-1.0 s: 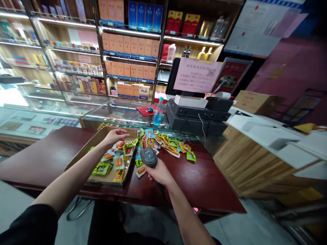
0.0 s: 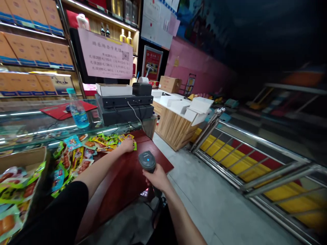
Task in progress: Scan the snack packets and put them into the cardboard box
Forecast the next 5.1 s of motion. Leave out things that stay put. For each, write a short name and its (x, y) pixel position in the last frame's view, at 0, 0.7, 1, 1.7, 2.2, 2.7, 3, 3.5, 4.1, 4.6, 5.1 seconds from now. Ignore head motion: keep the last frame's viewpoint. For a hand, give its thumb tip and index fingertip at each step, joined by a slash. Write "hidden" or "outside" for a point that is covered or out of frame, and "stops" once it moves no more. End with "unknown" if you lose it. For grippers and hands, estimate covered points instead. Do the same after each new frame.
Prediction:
handheld barcode scanner: (148, 163) (106, 173) (87, 177) (88, 176) (86, 177) (97, 175) (102, 174) (103, 172) (100, 175) (99, 176) (92, 177)
green snack packet with black lettering: (133, 145) (91, 155) (75, 156) (78, 156) (46, 172) outside outside outside outside outside hidden
yellow-backed mini sausage packet: hidden hidden hidden hidden hidden (72, 157) (76, 156) (86, 157) (84, 158) (84, 163) (55, 158)
left hand: (135, 147)/(135, 142) (93, 156)/(90, 152) (69, 158)/(67, 157) (69, 159)/(68, 157) outside (71, 157)/(69, 155) (75, 159)/(71, 155) (84, 162)/(83, 162) (85, 160)/(86, 158) (85, 161)/(85, 159) (58, 159)/(58, 156)
right hand: (143, 171)/(145, 171) (100, 185)/(104, 185) (81, 190)/(85, 192) (79, 190)/(83, 191) (76, 192)/(82, 192) (89, 187)/(94, 189) (96, 185)/(99, 187) (96, 183)/(97, 186) (95, 187)/(96, 188) (94, 188)/(96, 190) (84, 190)/(90, 191)

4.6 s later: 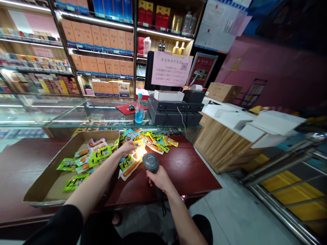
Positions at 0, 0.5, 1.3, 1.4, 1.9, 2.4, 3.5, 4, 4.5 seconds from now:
handheld barcode scanner: (151, 164) (147, 163) (153, 162) (155, 163) (158, 164) (156, 164) (156, 164) (143, 162) (144, 163)
yellow-backed mini sausage packet: (139, 150) (126, 140) (97, 151) (97, 151) (97, 151) (97, 151) (97, 151) (97, 151) hidden
yellow-backed mini sausage packet: hidden (137, 156) (137, 156) (137, 156) (140, 157) (141, 147) (142, 148) (102, 136) (95, 144)
left hand: (142, 148)/(140, 147) (129, 141)/(127, 140) (131, 145)/(130, 143) (137, 147)/(136, 145) (142, 162)/(140, 153) (143, 148)/(142, 150) (143, 149)/(141, 148) (103, 138)/(101, 137) (111, 142)/(109, 141)
right hand: (147, 172)/(147, 174) (141, 170)/(144, 172) (148, 170)/(150, 173) (151, 170)/(153, 172) (153, 170)/(155, 172) (151, 170)/(153, 172) (150, 170)/(152, 173) (138, 171)/(141, 172) (138, 171)/(141, 174)

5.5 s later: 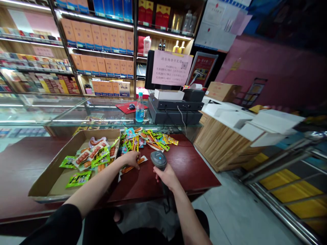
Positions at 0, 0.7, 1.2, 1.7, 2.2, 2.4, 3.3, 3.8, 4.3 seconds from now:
handheld barcode scanner: (159, 162) (159, 162) (159, 162) (149, 160) (149, 161) (155, 161) (159, 162) (159, 159) (163, 152)
long yellow-backed sausage packet: (133, 165) (140, 153) (140, 152) (100, 133) (90, 145) (85, 151) stops
long yellow-backed sausage packet: hidden hidden hidden (134, 149) (134, 149) (134, 149) (137, 148) (141, 142) (144, 142)
left hand: (138, 168)/(140, 161) (145, 153)/(143, 153) (145, 153)/(144, 152) (107, 134)/(107, 132) (111, 138)/(110, 136) (131, 141)/(129, 139) (139, 150)/(136, 147) (143, 145)/(142, 142) (142, 144)/(142, 142)
right hand: (154, 167)/(155, 170) (154, 167)/(155, 171) (154, 168)/(155, 172) (143, 167)/(146, 170) (143, 168)/(146, 170) (150, 168)/(153, 171) (154, 168)/(155, 170) (154, 164)/(155, 168) (157, 158)/(159, 161)

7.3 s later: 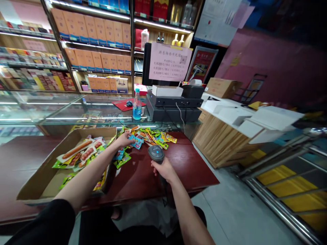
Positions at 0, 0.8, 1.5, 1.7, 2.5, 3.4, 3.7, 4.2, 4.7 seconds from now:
handheld barcode scanner: (156, 156) (151, 160) (146, 159) (142, 159) (154, 162) (157, 165) (155, 165) stops
blue snack packet: (136, 142) (137, 149) (112, 134) (86, 131) (86, 143) stops
blue snack packet: (119, 155) (119, 155) (119, 155) (119, 155) (119, 155) (140, 154) (138, 146) stops
left hand: (137, 142)/(133, 138) (140, 150)/(134, 146) (112, 133)/(108, 132) (86, 126)/(86, 129) (127, 149)/(125, 148) (141, 156)/(138, 152) (142, 149)/(141, 147) (141, 150)/(140, 148) (141, 149)/(139, 146)
right hand: (151, 162)/(153, 165) (146, 167)/(148, 170) (140, 166)/(142, 170) (137, 167)/(140, 170) (149, 169)/(151, 173) (153, 173)/(154, 176) (150, 173)/(151, 177) (148, 170)/(150, 174) (148, 169)/(150, 173)

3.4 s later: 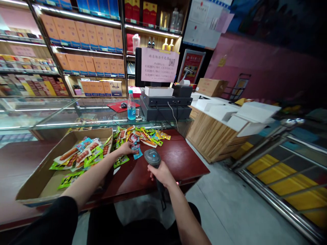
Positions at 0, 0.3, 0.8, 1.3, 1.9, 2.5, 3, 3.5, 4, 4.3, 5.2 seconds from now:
handheld barcode scanner: (152, 159) (150, 159) (150, 157) (150, 157) (131, 153) (151, 155) (149, 158) (144, 159) (145, 158) (142, 157) (146, 156)
blue snack packet: (136, 151) (134, 144) (136, 146) (136, 145) (85, 143) stops
green snack packet with black lettering: (121, 161) (121, 161) (121, 161) (121, 161) (121, 161) (123, 159) (133, 144) (134, 145) (134, 145) (128, 139) hidden
left hand: (137, 153)/(134, 150) (138, 146)/(136, 145) (137, 148)/(136, 146) (137, 146)/(135, 144) (82, 136)/(81, 136) (122, 167)/(124, 159) (134, 147)/(131, 147) (133, 145)/(130, 146) (133, 146)/(130, 146) (127, 138)/(124, 138) (127, 134)/(126, 136)
right hand: (148, 166)/(150, 170) (146, 167)/(147, 170) (144, 164)/(146, 168) (144, 163)/(146, 166) (125, 161)/(129, 164) (146, 161)/(148, 164) (144, 164)/(146, 167) (140, 166)/(142, 168) (140, 165)/(142, 168) (137, 164)/(140, 167) (141, 163)/(143, 166)

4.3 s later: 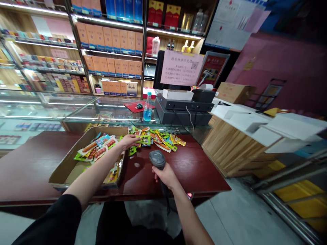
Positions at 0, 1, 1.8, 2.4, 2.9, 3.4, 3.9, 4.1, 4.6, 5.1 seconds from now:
handheld barcode scanner: (157, 161) (161, 161) (167, 164) (164, 163) (164, 163) (150, 160) (159, 161) (171, 163) (189, 166) (175, 163)
red snack packet: hidden hidden (144, 144) (149, 146) (149, 146) (108, 132) (109, 140) (109, 143) stops
small green snack packet: hidden (173, 148) (173, 148) (173, 148) (173, 148) (173, 148) (173, 148) (173, 148) (175, 148) (159, 155)
left hand: (142, 139)/(140, 139) (143, 135)/(141, 137) (147, 147)/(146, 148) (147, 146)/(145, 145) (146, 146)/(144, 145) (102, 129)/(102, 128) (137, 138)/(135, 137) (158, 142)/(157, 142) (174, 149)/(176, 147) (155, 158)/(157, 153)
right hand: (152, 168)/(154, 171) (156, 167)/(157, 171) (162, 170)/(163, 174) (159, 169)/(160, 172) (159, 170)/(160, 173) (145, 166)/(147, 170) (154, 168)/(156, 172) (166, 168)/(166, 172) (183, 169)/(184, 173) (170, 168)/(170, 171)

